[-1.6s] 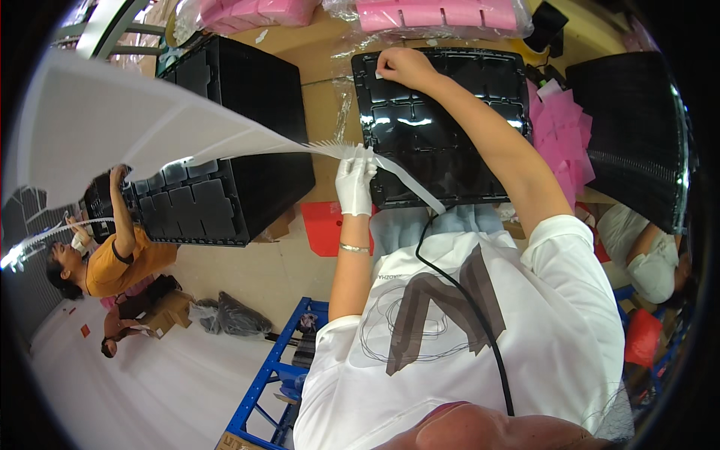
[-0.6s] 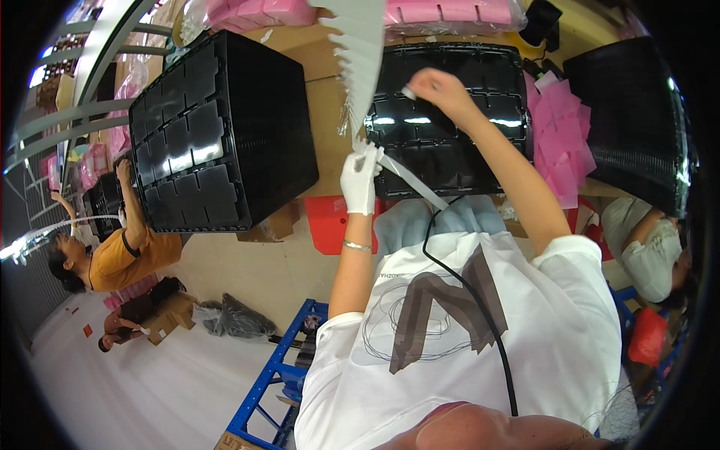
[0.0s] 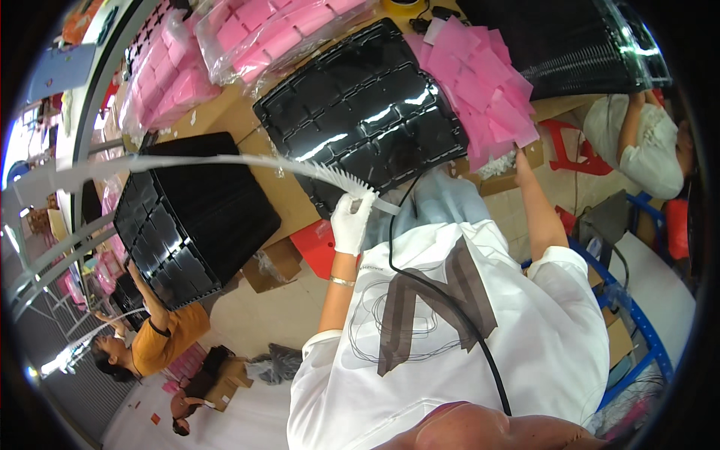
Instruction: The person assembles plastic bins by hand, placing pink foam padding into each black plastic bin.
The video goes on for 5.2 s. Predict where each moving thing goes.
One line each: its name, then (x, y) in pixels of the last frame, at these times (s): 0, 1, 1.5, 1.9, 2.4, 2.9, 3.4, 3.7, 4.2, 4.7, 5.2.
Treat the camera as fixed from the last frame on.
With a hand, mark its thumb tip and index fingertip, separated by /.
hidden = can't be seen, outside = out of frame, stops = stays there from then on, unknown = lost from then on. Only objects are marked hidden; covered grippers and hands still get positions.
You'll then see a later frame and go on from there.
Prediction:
long white strip of adhesive tabs: (292, 166) (199, 224) (302, 104) stops
pink slotted foam sheet: hidden (280, 25) (280, 22) (260, 25) (303, 45) (339, 81) (362, 119) (360, 119) (367, 116) (361, 117) (359, 120)
left hand: (369, 199)/(366, 198) (328, 179)/(325, 172) (319, 119)/(317, 114) (306, 49)/(282, 39) (251, 105)/(256, 103) (316, 172)/(315, 174) (330, 196)/(333, 205) (330, 195)/(331, 204) (334, 199)/(329, 208) (330, 195)/(318, 200) (313, 113)/(295, 101)
right hand: (512, 149)/(508, 149) (321, 18)/(314, 10) (319, 14)/(318, 7) (260, 9)/(267, 3) (368, 29)/(376, 30) (420, 97)/(433, 101) (433, 126)/(448, 127) (438, 120)/(450, 121) (440, 119)/(453, 123) (450, 98)/(443, 95) (386, 65)/(367, 49)

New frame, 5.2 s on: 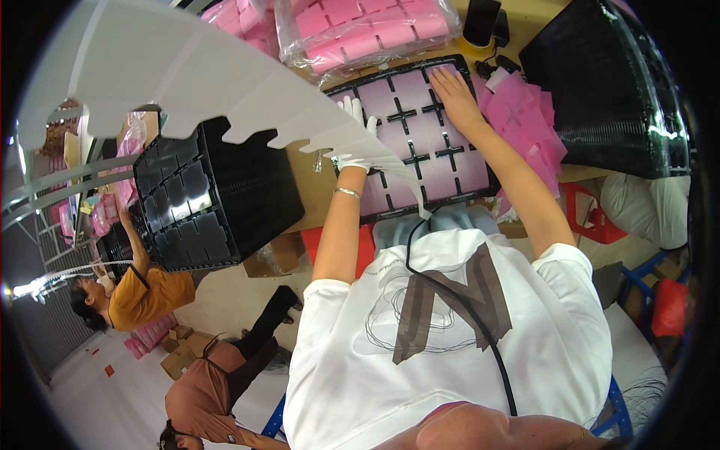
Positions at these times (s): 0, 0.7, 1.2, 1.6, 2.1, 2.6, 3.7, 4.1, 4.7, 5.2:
long white strip of adhesive tabs: (287, 107) (287, 107) (287, 107) (287, 107) (287, 107) (287, 107) (287, 107) (367, 120) (280, 193) (315, 163)
black plastic tray: (409, 139) (409, 139) (409, 139) (407, 140) (398, 137) (90, 301) (181, 201) stops
pink slotted foam sheet: (409, 139) (412, 137) (411, 139) (401, 144) (394, 142) (89, 306) hidden hidden hidden hidden
left hand: (370, 122)/(356, 105) (380, 179)/(371, 157) (381, 220)/(373, 203) (345, 206)/(344, 200) (350, 210)/(332, 205) (164, 440)/(163, 438) (291, 225)/(272, 213) (402, 195)/(413, 188) (347, 214)/(344, 218) (357, 209)/(356, 211)
right hand: (445, 97)/(434, 78) (476, 161)/(462, 141) (489, 198)/(477, 177) (502, 193)/(486, 173) (510, 188)/(494, 166) (527, 188)/(516, 190) (523, 213)/(529, 207) (456, 204)/(451, 194) (377, 210)/(380, 205) (370, 196)/(374, 191)

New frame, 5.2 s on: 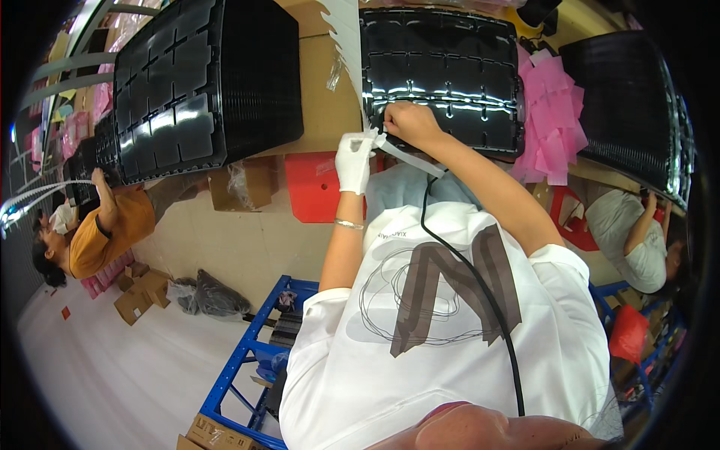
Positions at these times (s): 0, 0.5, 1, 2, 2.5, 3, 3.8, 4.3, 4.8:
long white strip of adhesive tabs: (352, 62) (356, 66) (347, 63) (356, 64) (300, 69) (232, 69) (251, 134) (293, 172) (361, 173)
left hand: (372, 136)/(368, 139) (369, 136)/(364, 137) (369, 134)/(364, 136) (362, 126)/(368, 126) (347, 138)/(360, 137) (357, 122)/(370, 124) (355, 116)/(369, 119) (360, 119)/(370, 123) (384, 105)/(385, 105)
right hand: (388, 126)/(393, 122) (392, 131)/(396, 128) (388, 123)/(393, 119) (386, 142)/(389, 141) (385, 153)/(387, 148) (373, 29)/(380, 26) (377, 30)/(382, 27) (382, 39)/(386, 39) (408, 120)/(408, 119)

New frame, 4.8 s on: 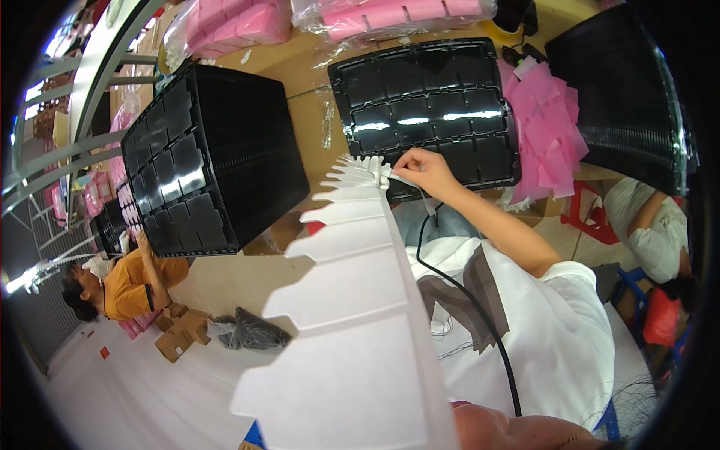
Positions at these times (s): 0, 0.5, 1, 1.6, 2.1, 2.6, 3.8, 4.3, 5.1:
long white strip of adhesive tabs: (354, 247) (298, 166) (300, 174) (333, 136) (353, 158) (349, 174) (314, 217) (267, 251) (246, 211)
left hand: (373, 164)/(375, 161) (384, 163)/(388, 162) (382, 162)/(386, 160) (405, 163)/(400, 158) (422, 167)/(421, 167) (420, 170)/(422, 174) (403, 217)/(403, 217) (398, 221)/(395, 224) (387, 242)/(373, 223)
right hand: (397, 175)/(398, 173) (471, 56)/(475, 54) (469, 55)/(474, 52) (472, 102)/(468, 102) (467, 181)/(470, 178) (497, 162)/(501, 161) (554, 207)/(555, 206) (473, 53)/(468, 48) (430, 15)/(431, 9)

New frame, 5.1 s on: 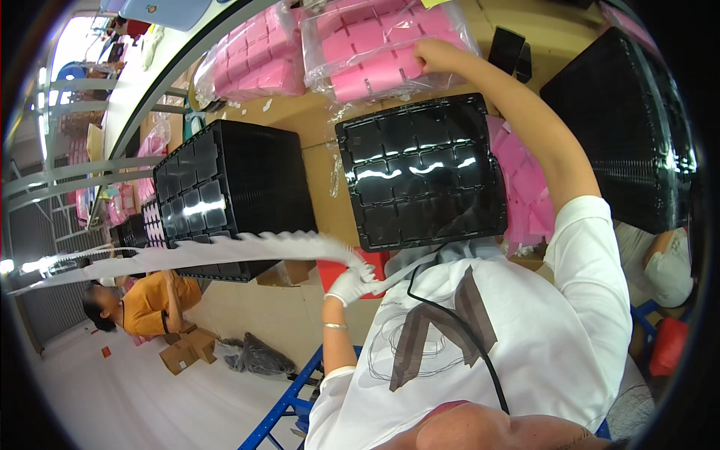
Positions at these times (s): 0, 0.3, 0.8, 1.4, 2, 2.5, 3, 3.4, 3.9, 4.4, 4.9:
long white strip of adhesive tabs: (259, 249) (260, 177) (281, 161) stops
pink slotted foam sheet: (377, 62) (380, 58) (383, 53) (411, 80) (419, 157) (423, 177) stops
left hand: (382, 284)/(372, 266) (357, 248)/(356, 237) (364, 144)/(376, 140) (356, 137)/(348, 116) (370, 218)/(364, 216) (370, 225)/(356, 216) (376, 230)/(355, 214) (379, 233)/(352, 214) (381, 164)/(365, 144) (379, 163)/(365, 146) (375, 167)/(361, 152)
right hand: (426, 72)/(427, 66) (404, 53)/(407, 49) (388, 21)/(389, 18) (471, 86)/(471, 81) (478, 204)/(485, 201) (483, 207)/(490, 204) (486, 211)/(494, 204) (491, 208)/(499, 198) (450, 137)/(448, 119) (442, 135)/(430, 124) (450, 131)/(442, 123)

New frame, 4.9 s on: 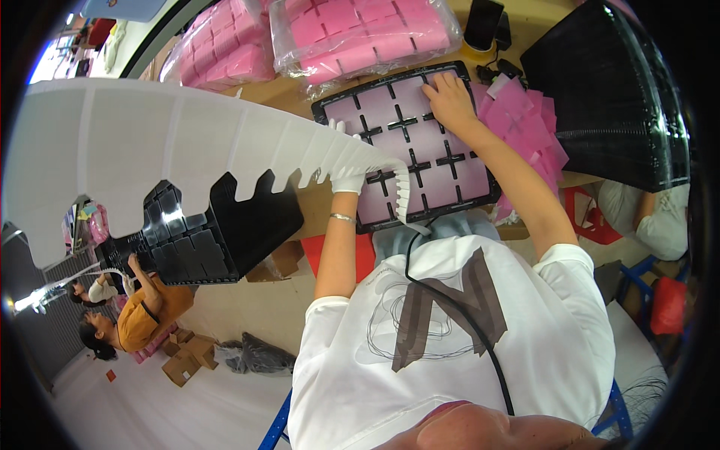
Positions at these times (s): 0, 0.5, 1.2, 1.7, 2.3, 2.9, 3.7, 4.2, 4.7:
long white strip of adhesive tabs: (259, 141) (259, 141) (259, 141) (259, 141) (285, 178) (336, 212) (451, 108) (397, 106) (321, 178)
black plastic tray: (407, 147) (407, 147) (407, 147) (407, 147) (407, 147) (382, 161) (164, 244) (167, 230) (172, 227)
pink slotted foam sheet: (407, 146) (406, 146) (411, 143) (409, 147) (403, 150) (384, 164) hidden hidden hidden
left hand: (360, 140)/(344, 126) (367, 124)/(345, 105) (383, 208)/(372, 184) (375, 227)/(364, 209) (352, 225)/(351, 215) (319, 230)/(316, 236) (219, 268)/(212, 276) (248, 232)/(230, 238) (338, 218)/(337, 203)
right hand: (435, 99)/(426, 90) (434, 103)/(440, 80) (472, 187)/(469, 165) (478, 197)/(478, 182) (387, 219)/(369, 214) (409, 269)/(408, 276) (477, 187)/(426, 168) (430, 191)/(428, 176) (396, 229)/(394, 218)

